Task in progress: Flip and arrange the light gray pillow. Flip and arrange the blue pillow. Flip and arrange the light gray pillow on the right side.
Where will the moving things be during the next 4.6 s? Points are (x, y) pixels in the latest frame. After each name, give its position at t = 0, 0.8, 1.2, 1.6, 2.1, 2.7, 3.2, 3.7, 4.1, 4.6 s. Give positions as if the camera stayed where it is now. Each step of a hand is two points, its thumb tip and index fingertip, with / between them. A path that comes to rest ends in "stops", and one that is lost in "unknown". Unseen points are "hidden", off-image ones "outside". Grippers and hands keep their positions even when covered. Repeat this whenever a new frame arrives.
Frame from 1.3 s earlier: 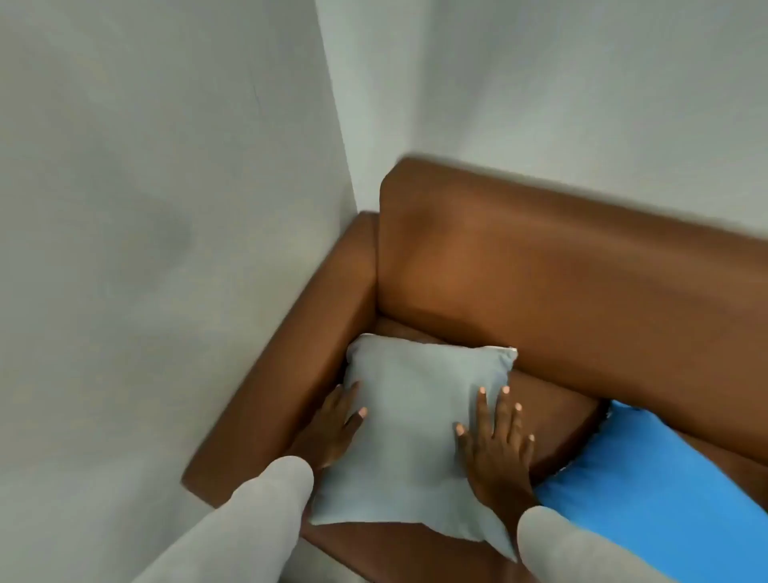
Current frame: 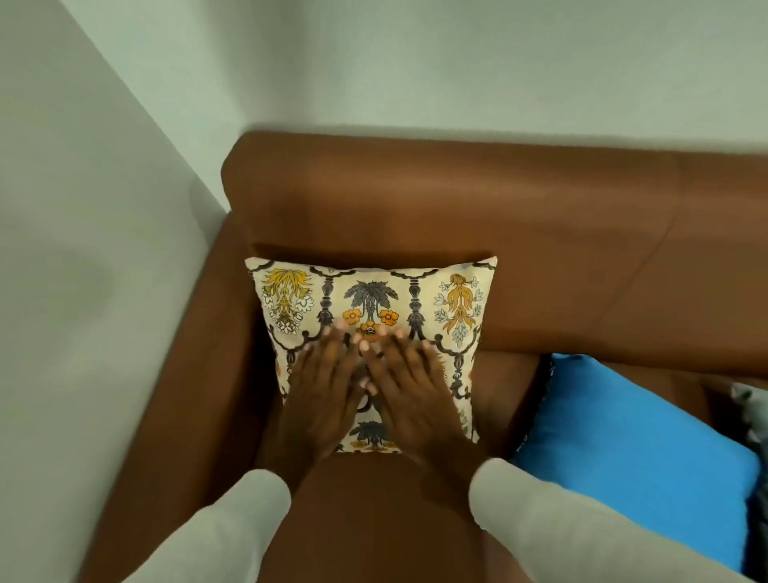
blue pillow with fan pattern: (636, 463) (636, 463) (661, 515) (686, 435) (625, 381) (615, 347) (629, 358) stops
cream floral pillow with gray back: (756, 427) (756, 427) (756, 427) (756, 427) (756, 427) (756, 427) (756, 427) outside outside outside
left hand: (358, 372)/(346, 328) (557, 404)/(560, 379) (590, 457)/(545, 419) (529, 369)/(540, 400) (561, 351)/(508, 336) (620, 371)/(634, 324) (659, 323)/(600, 285) outside outside outside
right hand: (376, 382)/(377, 335) (603, 422)/(634, 393) (728, 510)/(754, 495) outside (734, 357)/(708, 352) (654, 368)/(681, 324) outside outside outside outside

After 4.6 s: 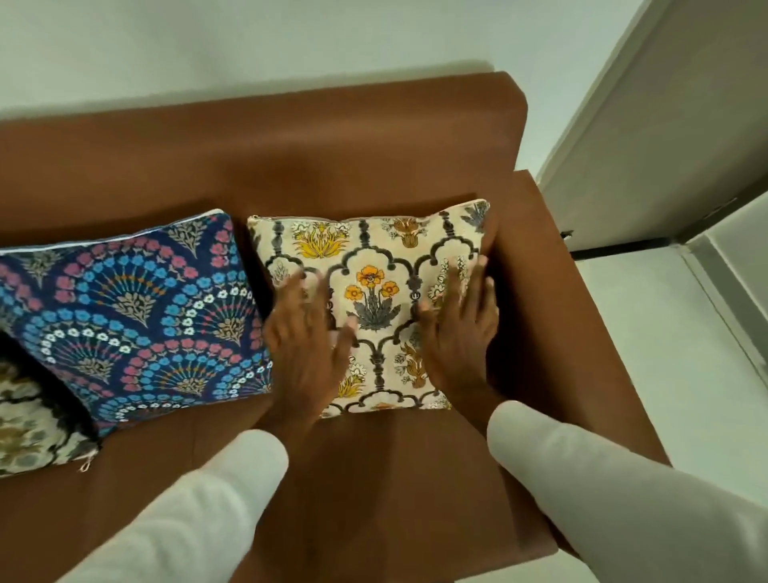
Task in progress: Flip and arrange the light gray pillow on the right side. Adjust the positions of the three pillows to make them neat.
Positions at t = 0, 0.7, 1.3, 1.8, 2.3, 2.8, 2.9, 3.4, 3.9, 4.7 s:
cream floral pillow with gray back: (34, 423) (34, 423) (34, 423) (34, 423) (34, 423) (34, 423) (34, 423) outside outside outside
blue pillow with fan pattern: (138, 322) (138, 322) (138, 322) (142, 323) (91, 327) (142, 305) (123, 303) (131, 305) stops
cream floral pillow with gray back: (374, 310) (394, 288) (387, 292) (409, 291) stops
left hand: (352, 320)/(319, 271) (293, 281)/(279, 303) (264, 313)/(276, 328) (114, 274)/(65, 245) outside (4, 292)/(37, 306) outside/(3, 300) outside outside outside
right hand: (422, 301)/(449, 263) (437, 239)/(465, 227) (431, 226)/(457, 206) (214, 309)/(250, 280) (122, 289)/(195, 299) (167, 253)/(211, 257) (136, 252)/(183, 239) outside outside outside

